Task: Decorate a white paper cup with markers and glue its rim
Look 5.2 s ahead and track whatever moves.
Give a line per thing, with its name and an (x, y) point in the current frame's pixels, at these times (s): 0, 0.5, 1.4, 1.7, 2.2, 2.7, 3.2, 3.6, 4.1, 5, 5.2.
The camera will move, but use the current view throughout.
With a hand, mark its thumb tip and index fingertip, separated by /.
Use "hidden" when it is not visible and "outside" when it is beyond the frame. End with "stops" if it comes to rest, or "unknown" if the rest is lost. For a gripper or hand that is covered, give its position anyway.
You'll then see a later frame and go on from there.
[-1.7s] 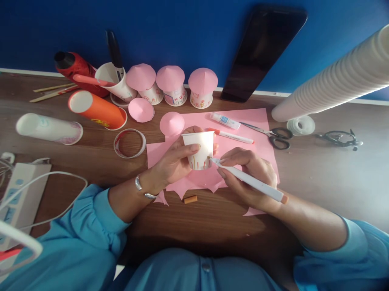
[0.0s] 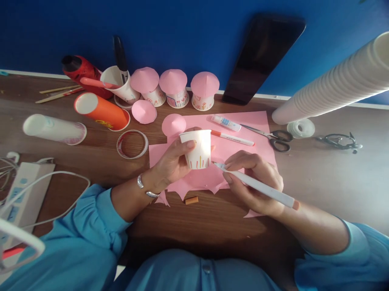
white marker with orange end: (255, 184) (257, 183) (250, 183) (249, 182) (249, 186) (249, 190) (255, 175) (257, 176) (252, 178) (244, 192) (243, 191)
left hand: (197, 140)/(205, 126) (195, 140)/(203, 120) (200, 146)/(207, 129) (201, 146)/(208, 127) (200, 146)/(206, 127) (199, 145)/(205, 124) (193, 139)/(203, 131) (194, 136)/(202, 117) (193, 135)/(199, 117) (200, 142)/(203, 133) (202, 143)/(204, 133)
right hand: (225, 171)/(227, 175) (227, 170)/(229, 174) (219, 171)/(223, 172) (219, 169)/(223, 172) (219, 172)/(223, 175) (220, 178)/(222, 182) (227, 167)/(230, 161) (229, 166)/(231, 162) (224, 169)/(227, 165) (216, 174)/(217, 177) (216, 174)/(216, 177)

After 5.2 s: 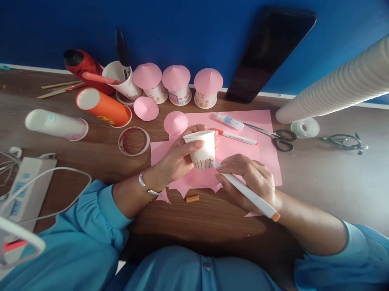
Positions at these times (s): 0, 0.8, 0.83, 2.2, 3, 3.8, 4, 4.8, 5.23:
white marker with orange end: (246, 190) (244, 188) (244, 188) (245, 192) (259, 192) (258, 188) (255, 190) (248, 190) (246, 189)
left hand: (205, 141)/(206, 131) (205, 142)/(206, 134) (205, 143)/(206, 134) (205, 142)/(207, 136) (200, 139)/(204, 130) (196, 135)/(207, 116) (197, 136)/(206, 115) (206, 141)/(210, 123) (206, 143)/(209, 126)
right hand: (219, 172)/(219, 175) (218, 170)/(218, 172) (218, 170)/(218, 172) (217, 172)/(217, 176) (227, 175)/(227, 179) (227, 172)/(230, 175) (225, 174)/(227, 177) (220, 172)/(221, 176) (219, 170)/(219, 172)

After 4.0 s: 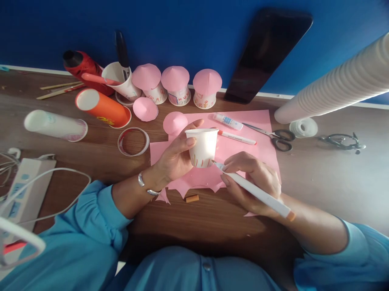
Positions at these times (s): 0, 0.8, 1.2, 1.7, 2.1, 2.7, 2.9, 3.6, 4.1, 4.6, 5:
white marker with orange end: (253, 189) (247, 189) (245, 188) (244, 187) (243, 186) (243, 192) (243, 194) (253, 192) (253, 192) (245, 191) (245, 190)
left hand: (196, 137)/(205, 116) (205, 141)/(209, 123) (206, 143)/(208, 126) (208, 144)/(209, 128) (208, 144)/(208, 129) (206, 144)/(208, 125) (206, 143)/(208, 125) (200, 138)/(205, 118) (196, 138)/(207, 115) (200, 143)/(213, 121) (201, 145)/(213, 120)
right hand: (224, 174)/(226, 177) (219, 172)/(220, 176) (218, 170)/(218, 172) (218, 169)/(219, 171) (218, 168)/(218, 171) (217, 173)/(217, 179) (218, 174)/(216, 182) (224, 174)/(224, 178) (224, 174)/(226, 177) (218, 171)/(219, 175) (218, 170)/(219, 174)

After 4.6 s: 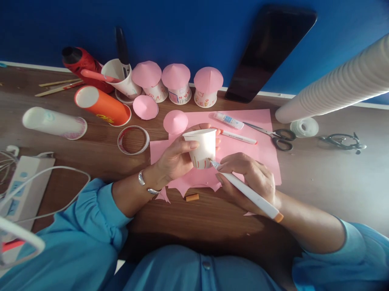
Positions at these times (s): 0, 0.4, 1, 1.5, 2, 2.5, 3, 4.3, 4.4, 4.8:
white marker with orange end: (246, 190) (245, 189) (246, 194) (248, 196) (257, 195) (254, 194) (245, 191) stops
left hand: (201, 141)/(213, 120) (202, 144)/(213, 118) (201, 143)/(212, 117) (199, 139)/(211, 117) (196, 135)/(205, 114) (196, 135)/(206, 115) (198, 140)/(213, 121) (202, 143)/(216, 121) stops
right hand: (219, 170)/(220, 174) (219, 169)/(219, 173) (219, 173)/(218, 179) (220, 177)/(219, 184) (227, 175)/(227, 179) (225, 175)/(225, 180) (219, 171)/(219, 176) (218, 169)/(216, 174) stops

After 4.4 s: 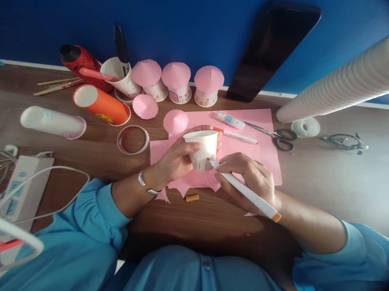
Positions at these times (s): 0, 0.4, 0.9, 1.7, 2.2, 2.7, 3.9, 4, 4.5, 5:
white paper cup with orange strokes: (202, 150) (202, 150) (201, 149) (200, 148) (199, 145) (201, 144) (201, 145) (202, 145) (197, 141) (196, 144)
white marker with orange end: (244, 190) (244, 190) (244, 192) (244, 196) (244, 201) (242, 194) (240, 194) (240, 194) (253, 198) (249, 195)
left hand: (203, 143)/(217, 121) (203, 143)/(217, 122) (203, 142)/(215, 121) (199, 139)/(211, 125) (198, 136)/(207, 122) (199, 136)/(209, 119) (199, 137)/(208, 124) (198, 136)/(207, 123) (190, 127)/(202, 120) (192, 129)/(203, 115)
right hand: (218, 170)/(216, 174) (218, 170)/(217, 174) (218, 171)/(217, 177) (219, 176)/(217, 184) (219, 181)/(217, 187) (219, 174)/(218, 178) (219, 173)/(216, 179) (218, 175)/(216, 181) (227, 178)/(224, 182) (225, 176)/(223, 179)

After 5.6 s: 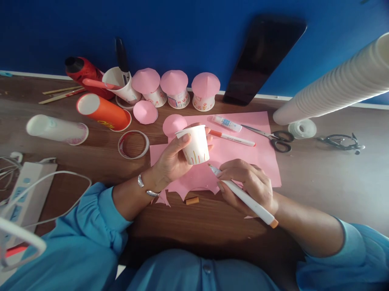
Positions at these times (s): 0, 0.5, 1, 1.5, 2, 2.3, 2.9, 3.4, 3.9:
left hand: (190, 132)/(200, 120) (196, 139)/(204, 130) (195, 139)/(205, 129) (189, 133)/(200, 118) (197, 138)/(203, 120) (199, 141)/(206, 122) (200, 142)/(207, 122) (198, 141)/(205, 124) (193, 136)/(201, 117)
right hand: (221, 176)/(219, 181) (216, 175)/(214, 178) (218, 179)/(215, 185) (223, 183)/(219, 188) (219, 175)/(217, 180) (216, 175)/(215, 177) (216, 175)/(214, 177) (217, 180)/(213, 186) (222, 184)/(218, 189)

